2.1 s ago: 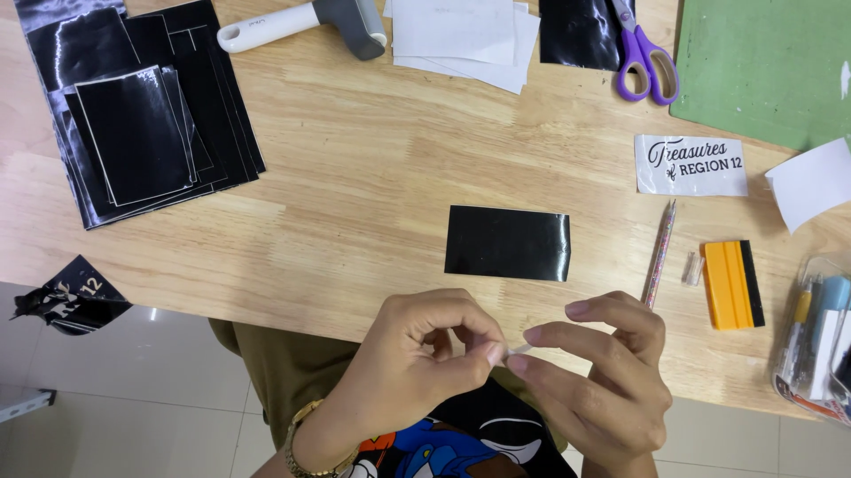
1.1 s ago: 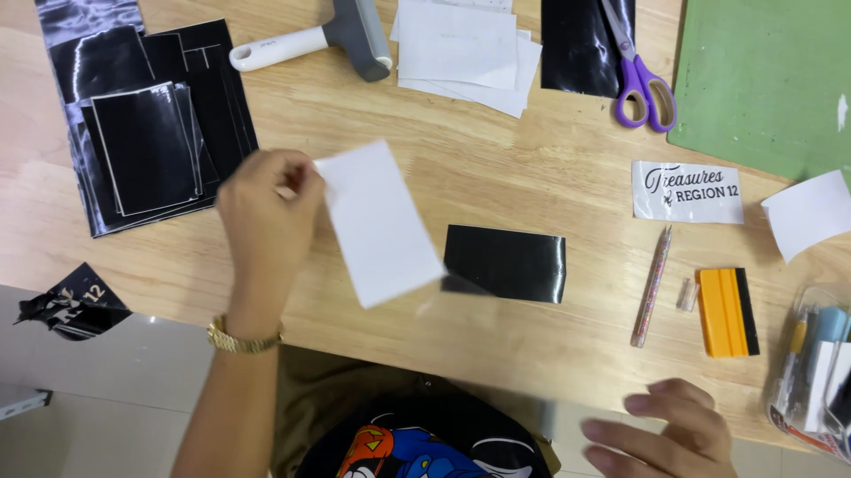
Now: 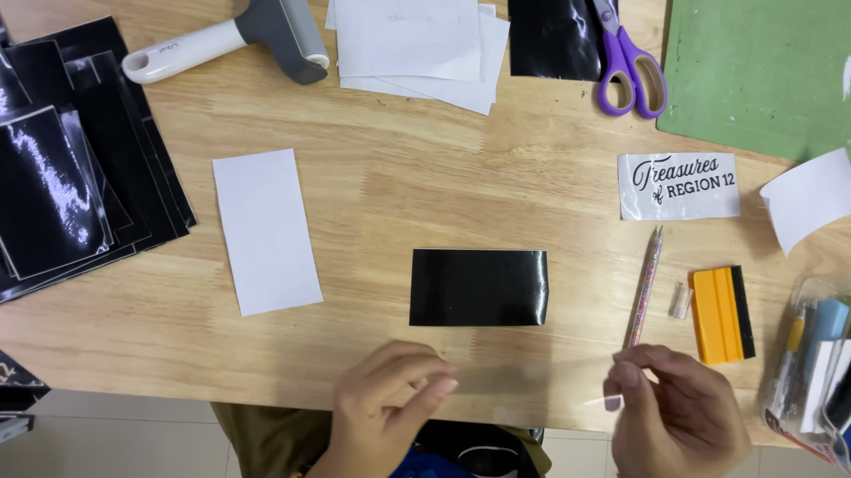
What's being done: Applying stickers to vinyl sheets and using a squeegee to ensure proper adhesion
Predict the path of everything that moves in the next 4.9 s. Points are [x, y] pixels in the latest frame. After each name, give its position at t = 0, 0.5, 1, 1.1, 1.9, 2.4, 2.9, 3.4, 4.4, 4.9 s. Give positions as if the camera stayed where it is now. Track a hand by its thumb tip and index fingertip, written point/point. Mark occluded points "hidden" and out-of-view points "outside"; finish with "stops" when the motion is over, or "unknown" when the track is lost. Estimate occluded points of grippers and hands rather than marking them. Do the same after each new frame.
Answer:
clear transfer film: [539, 390] [498, 297] [485, 278] [485, 277] [481, 272] [482, 271] [484, 272] [484, 272] hidden hidden
orange squeegee with black edge: [722, 315] [722, 315] [722, 315] [722, 315] [722, 315] [722, 315] [722, 315] [722, 315] [720, 313] [731, 295]
left hand: [453, 381]/[451, 367] [436, 297]/[425, 301] [433, 270]/[422, 270] [434, 270]/[423, 267] [436, 264]/[422, 258] [436, 263]/[424, 258] [436, 265]/[424, 260] [436, 265]/[423, 261] [454, 367]/[449, 291] [469, 434]/[451, 372]
right hand: [624, 361]/[646, 361] [571, 297]/[602, 278] [554, 278]/[580, 262] [551, 276]/[571, 261] [543, 267]/[559, 258] [541, 264]/[557, 249] [540, 265]/[564, 244] [548, 265]/[575, 243] [702, 342]/[754, 314] [729, 332]/[774, 292]

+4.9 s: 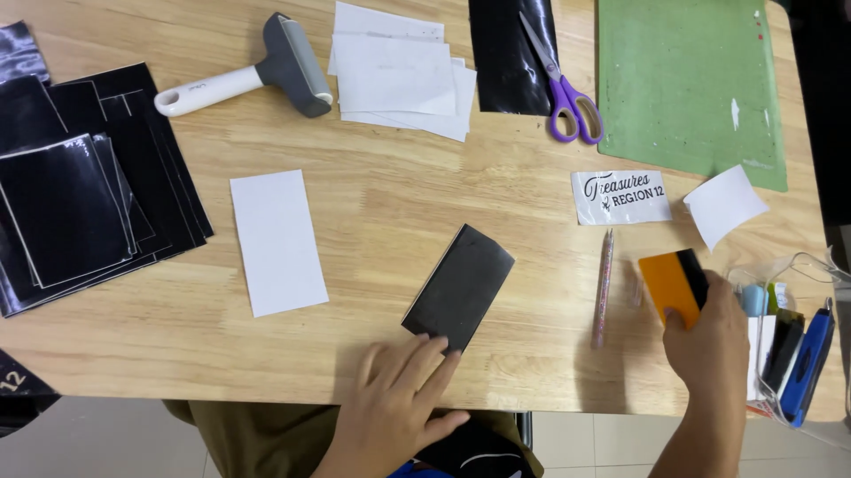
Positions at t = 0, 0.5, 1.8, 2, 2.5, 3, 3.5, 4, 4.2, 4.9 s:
orange squeegee with black edge: [674, 287] [453, 320] [457, 284] [439, 319] [462, 297] [474, 305] [486, 284] [510, 208] [447, 312] [455, 286]
left hand: [471, 408]/[452, 354] [431, 376]/[440, 355] [425, 381]/[435, 358] [422, 381]/[429, 369] [425, 375]/[436, 356] [431, 373]/[440, 354] [429, 375]/[439, 358] [425, 380]/[439, 364] [423, 385]/[435, 373] [423, 381]/[429, 379]
right hand: [675, 313]/[703, 277] [438, 325]/[455, 286] [442, 289]/[452, 245] [433, 313]/[438, 271] [450, 307]/[451, 266] [462, 308]/[472, 266] [470, 294]/[485, 239] [491, 216]/[518, 174] [441, 309]/[457, 261] [438, 294]/[451, 249]

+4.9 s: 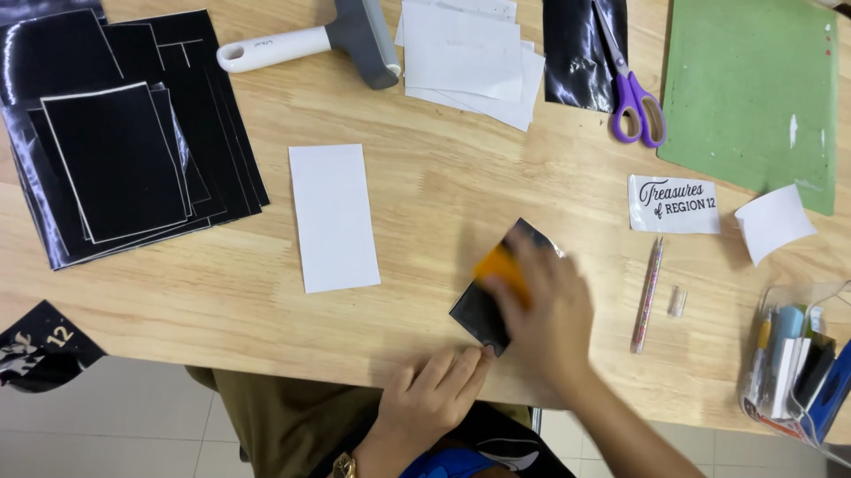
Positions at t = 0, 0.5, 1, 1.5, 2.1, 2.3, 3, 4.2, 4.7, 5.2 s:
black rectangular vinyl piece: [505, 285] [512, 287] [509, 286] [482, 261] [500, 297] [498, 298] [503, 296] [508, 296] stops
orange squeegee with black edge: [505, 272] [511, 262] [497, 310] [505, 350] [494, 336] [475, 313] [507, 320] [514, 350] [588, 269] [554, 277]
left hand: [477, 366]/[480, 364] [443, 372]/[462, 315] [440, 348]/[460, 317] [428, 357]/[443, 310] [439, 351]/[449, 329] [440, 349]/[448, 332] [460, 362]/[470, 350] [462, 357]/[476, 347] stops
right hand: [491, 279]/[512, 235] [501, 270]/[508, 236] [496, 313]/[500, 295] [502, 357]/[498, 330] [489, 337]/[481, 311] [475, 315]/[472, 301] [496, 319]/[519, 272] [504, 349]/[524, 306] [571, 267]/[606, 235] [534, 284]/[567, 242]

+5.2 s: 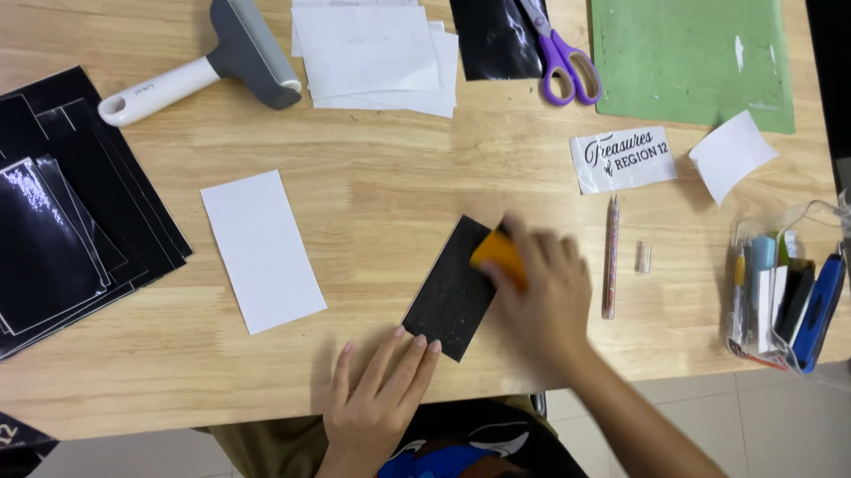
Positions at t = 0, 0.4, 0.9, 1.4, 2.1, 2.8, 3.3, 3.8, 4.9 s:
black rectangular vinyl piece: [460, 287] [458, 294] [458, 293] [457, 292] [459, 290] [456, 292] [450, 293] stops
orange squeegee with black edge: [501, 256] [460, 273] [484, 231] [507, 193] [462, 318] [463, 314] [452, 296] [449, 341] [433, 336]
left hand: [421, 358]/[436, 347] [422, 358]/[432, 351] [422, 356]/[433, 348] [418, 360]/[431, 351] [424, 354]/[428, 354] [422, 359]/[428, 357] [422, 359]/[423, 357] [406, 354]/[407, 354] [400, 356]/[401, 358]
right hand: [484, 267]/[507, 219] [447, 277]/[462, 228] [465, 243]/[487, 199] [490, 205]/[513, 159] [452, 325]/[442, 287] [457, 321]/[457, 296] [440, 312]/[431, 273] [440, 338]/[432, 321] [431, 334]/[428, 327]

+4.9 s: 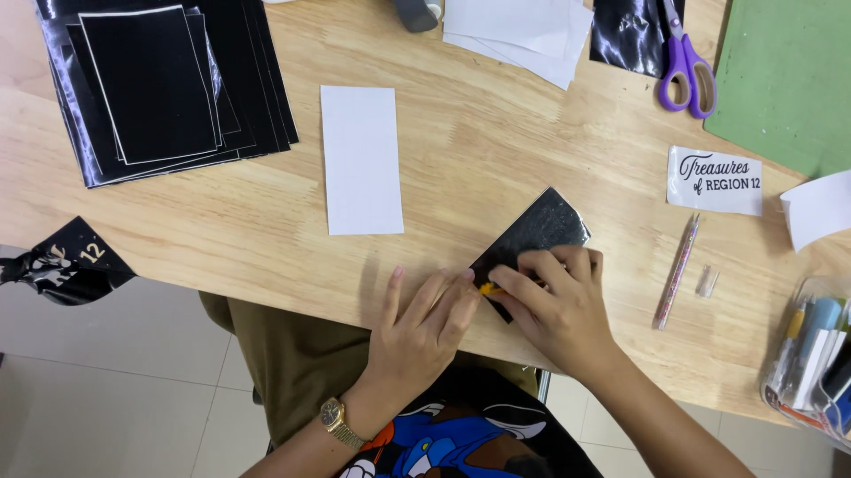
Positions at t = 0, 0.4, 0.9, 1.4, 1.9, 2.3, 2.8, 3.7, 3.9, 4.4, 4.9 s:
orange squeegee with black edge: [499, 288] [598, 301] [519, 266] [506, 289] [500, 281] [602, 227] [585, 228] [540, 299] [527, 311] [616, 227] [645, 222]
left hand: [463, 298]/[472, 295] [463, 307]/[480, 297] [493, 311]/[493, 304] [469, 312]/[476, 308] [463, 313]/[469, 307] [472, 312]/[484, 304] [482, 310]/[489, 303] [484, 312]/[494, 306] [482, 310]/[492, 306] [483, 312]/[496, 304] [484, 319]/[492, 306]
right hand: [497, 286]/[498, 278] [567, 309]/[592, 284] [508, 263]/[522, 242] [495, 287]/[500, 270] [486, 277]/[496, 260] [562, 225]/[598, 189] [559, 230]/[590, 195] [530, 290]/[550, 263] [521, 303]/[540, 274] [603, 221]/[637, 185] [623, 220]/[652, 184]

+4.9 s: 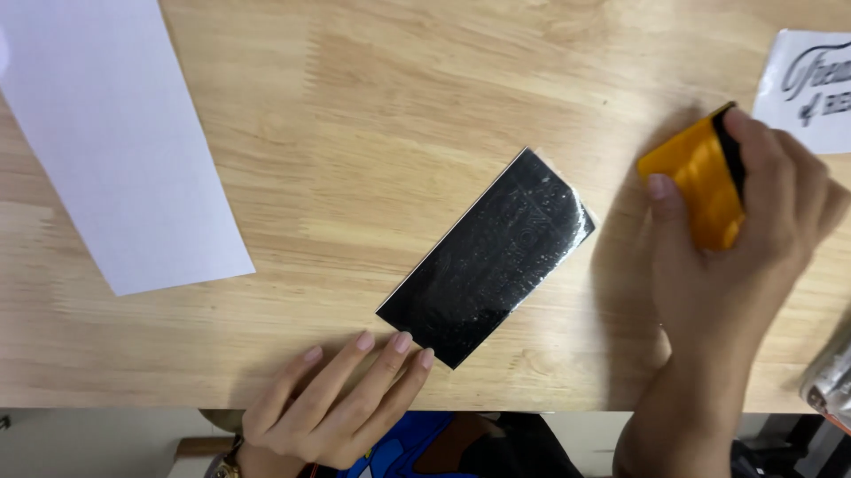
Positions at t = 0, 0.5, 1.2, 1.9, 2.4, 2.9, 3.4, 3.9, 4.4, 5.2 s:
black rectangular vinyl piece: [487, 258] [489, 261] [480, 338] outside outside outside outside outside outside outside
left hand: [416, 364]/[427, 349] [415, 370]/[429, 352] [452, 423]/[410, 306] outside outside outside outside outside outside outside
right hand: [659, 179]/[732, 119] [660, 249]/[686, 216] [451, 410]/[467, 381] outside outside outside outside outside outside outside

